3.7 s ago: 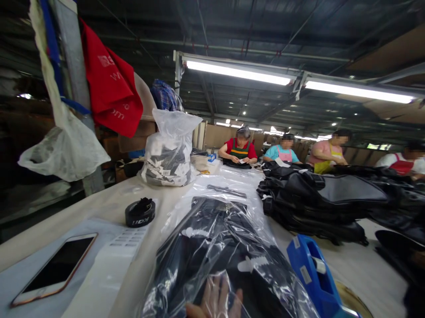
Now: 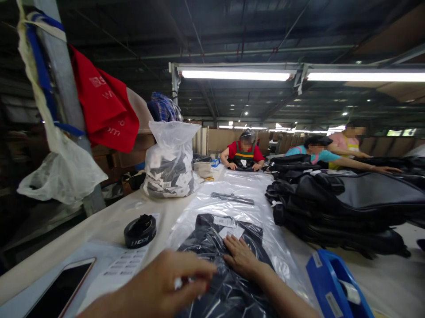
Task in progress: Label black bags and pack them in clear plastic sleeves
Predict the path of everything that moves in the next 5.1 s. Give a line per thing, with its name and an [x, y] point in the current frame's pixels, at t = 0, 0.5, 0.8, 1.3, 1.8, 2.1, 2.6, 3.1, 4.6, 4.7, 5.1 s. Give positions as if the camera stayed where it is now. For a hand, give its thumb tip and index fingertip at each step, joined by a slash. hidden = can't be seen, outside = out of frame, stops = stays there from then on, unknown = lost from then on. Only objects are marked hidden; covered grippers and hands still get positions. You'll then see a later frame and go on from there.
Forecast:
black bag: [222, 269] [230, 247] [227, 250] [225, 257] [226, 262] stops
clear plastic sleeve: [222, 274] [230, 249] [227, 253] [225, 260] [226, 266] stops
left hand: [208, 250]/[218, 247] [222, 236]/[224, 213] [224, 236]/[225, 216] [225, 235]/[224, 219] [228, 234]/[224, 223] [231, 228]/[224, 224] [231, 235]/[222, 230] [232, 230]/[223, 225] unknown
right hand: [223, 256]/[224, 239] [219, 258]/[221, 244] [222, 254]/[223, 241] [222, 257]/[223, 241] [225, 254]/[225, 239] [225, 255]/[225, 239] [225, 255]/[225, 240] [228, 254]/[227, 238] [232, 253]/[232, 235] [232, 253]/[231, 235] [232, 253]/[236, 231]

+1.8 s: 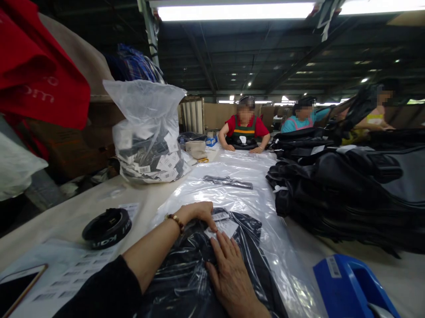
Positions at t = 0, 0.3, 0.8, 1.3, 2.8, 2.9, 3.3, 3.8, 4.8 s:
black bag: [209, 269] [209, 270] [210, 272] [211, 271] [208, 270] [209, 273] [208, 273] [207, 278] [203, 283]
clear plastic sleeve: [209, 274] [209, 275] [211, 277] [211, 276] [208, 275] [209, 278] [208, 277] [207, 283] [203, 288]
left hand: [215, 231]/[212, 215] [219, 223]/[212, 216] [219, 232]/[210, 223] [221, 225]/[212, 217] unknown
right hand: [207, 261]/[210, 240] [208, 262]/[210, 240] [208, 261]/[209, 240] [213, 259]/[212, 238] [218, 256]/[219, 234] [218, 256]/[218, 234] [219, 256]/[225, 229] [220, 253]/[233, 222] [225, 256]/[222, 232]

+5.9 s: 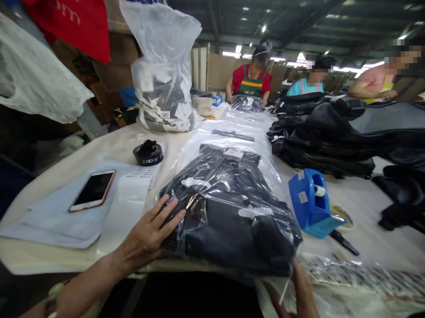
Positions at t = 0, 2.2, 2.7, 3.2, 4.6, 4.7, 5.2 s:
black bag: [227, 210] [240, 194] [241, 191] [234, 194] [232, 196] [232, 196] [228, 193]
clear plastic sleeve: [227, 219] [235, 202] [234, 202] [228, 207] [222, 204] stops
left hand: [166, 232]/[185, 212] [236, 238]/[245, 232] [244, 252]/[253, 243] [239, 258]/[244, 253] [138, 222]/[143, 210] [145, 225]/[155, 214] [130, 226]/[145, 225]

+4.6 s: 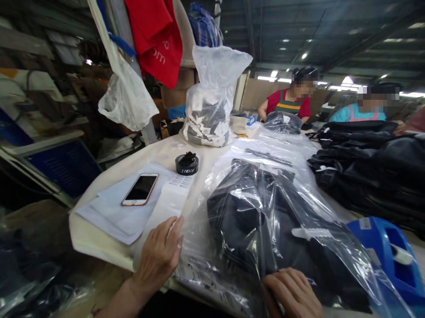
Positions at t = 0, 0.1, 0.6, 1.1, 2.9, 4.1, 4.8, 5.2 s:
clear plastic sleeve: [266, 240] [267, 244] [267, 242] [266, 244] [273, 245] [274, 237] [272, 235] [269, 235]
left hand: [177, 234]/[184, 223] [184, 240]/[194, 231] [170, 236]/[182, 239] [167, 227]/[170, 232] [219, 294]/[248, 295] [278, 264]/[271, 279] [307, 312]/[305, 288] [295, 296]/[304, 285]

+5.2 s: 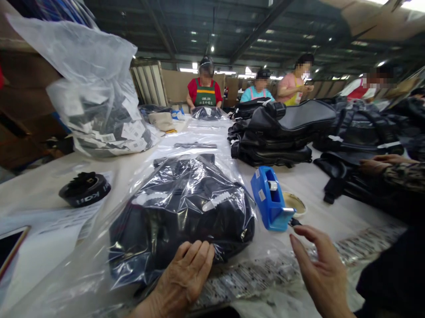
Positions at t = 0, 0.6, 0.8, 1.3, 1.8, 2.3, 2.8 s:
black bag: [183, 218] [177, 218] [177, 217] [177, 219] [175, 216] [174, 211] [175, 210]
clear plastic sleeve: [179, 225] [174, 224] [175, 222] [173, 226] [174, 224] [174, 219] [175, 218]
piece of clear tape: hidden [283, 201] [296, 218] [293, 238] [259, 238] [221, 238] [225, 225]
right hand: [293, 235]/[293, 228] [283, 195]/[283, 204] [298, 220]/[295, 224] [297, 237]/[300, 243] unknown

